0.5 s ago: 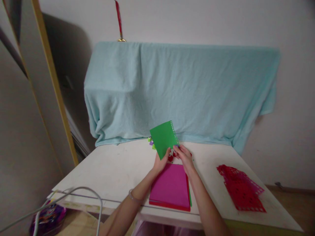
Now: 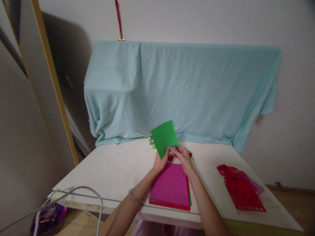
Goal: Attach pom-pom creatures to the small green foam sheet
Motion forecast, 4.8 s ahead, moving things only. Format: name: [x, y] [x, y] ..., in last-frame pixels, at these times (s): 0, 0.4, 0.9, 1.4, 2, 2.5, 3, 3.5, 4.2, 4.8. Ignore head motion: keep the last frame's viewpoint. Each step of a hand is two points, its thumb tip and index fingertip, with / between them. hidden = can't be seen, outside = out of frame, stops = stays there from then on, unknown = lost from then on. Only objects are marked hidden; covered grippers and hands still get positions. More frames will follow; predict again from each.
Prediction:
purple googly-eyed craft punch: [174, 147] [173, 148] [174, 147] [174, 147] [177, 148] [174, 148] [176, 147] [176, 147] [182, 145] [182, 151]
right hand: [172, 148]/[173, 148] [172, 149]/[172, 146] [173, 149]/[173, 147] [173, 148]/[173, 147] [174, 148]/[175, 147] [173, 148]/[174, 148] [173, 147]/[174, 149] [176, 146]/[175, 145] [183, 144]/[182, 144] [180, 148]/[180, 146]

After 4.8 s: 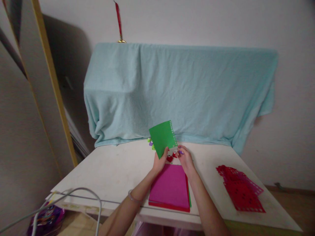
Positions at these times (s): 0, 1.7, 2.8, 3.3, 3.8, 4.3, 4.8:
green sheet with punched edge: [162, 138] [157, 142] [156, 144] [157, 142] [162, 149] stops
right hand: [179, 149]/[179, 147] [173, 149]/[174, 149] stops

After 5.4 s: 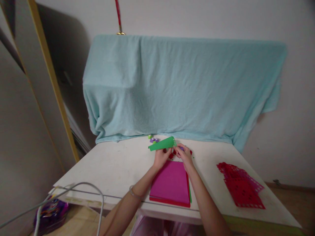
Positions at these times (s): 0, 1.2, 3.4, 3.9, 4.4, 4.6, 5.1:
green sheet with punched edge: [162, 144] [159, 143] [160, 138] [157, 137] [159, 137] stops

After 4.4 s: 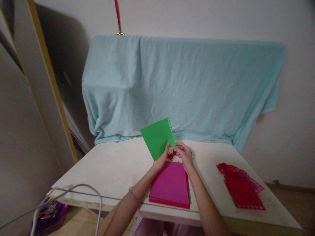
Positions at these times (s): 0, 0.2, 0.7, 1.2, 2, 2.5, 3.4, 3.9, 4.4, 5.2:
left hand: [160, 148]/[164, 146] [160, 150]/[164, 146] [159, 150]/[164, 145] [160, 149]/[165, 145] [160, 150]/[165, 146] [160, 144]/[164, 143] [162, 147]/[165, 143] [168, 147]/[168, 145] [169, 148]/[168, 147] [166, 144]/[166, 154]

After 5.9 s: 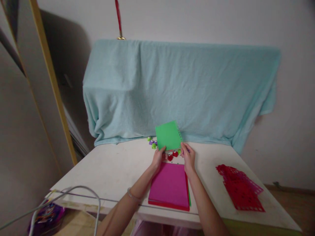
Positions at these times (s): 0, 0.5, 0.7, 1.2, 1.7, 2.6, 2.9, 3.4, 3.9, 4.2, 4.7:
green sheet with punched edge: [168, 136] [171, 136] [164, 133] [162, 131] [162, 131] [162, 132] [163, 132] [164, 133] [166, 134] stops
purple googly-eyed craft punch: hidden [189, 152] [185, 149] [180, 150] [176, 149] [175, 146] [175, 146] [175, 147] [177, 145] stops
right hand: [183, 144]/[181, 147] [191, 143]/[186, 144] [186, 143]/[184, 142] [174, 147]/[174, 146] [172, 149]/[173, 145] [173, 149]/[174, 144] [172, 149]/[173, 145] [172, 149]/[173, 146] [174, 147]/[175, 146] stops

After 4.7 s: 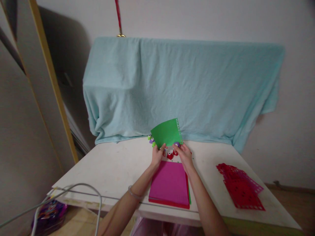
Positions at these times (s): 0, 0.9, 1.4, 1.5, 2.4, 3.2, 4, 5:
green sheet with punched edge: [167, 133] [173, 138] [169, 134] [168, 134] [165, 132] [160, 133] stops
purple googly-eyed craft punch: [177, 144] [180, 144] [181, 145] [180, 144] [173, 147] [180, 150] hidden [175, 159]

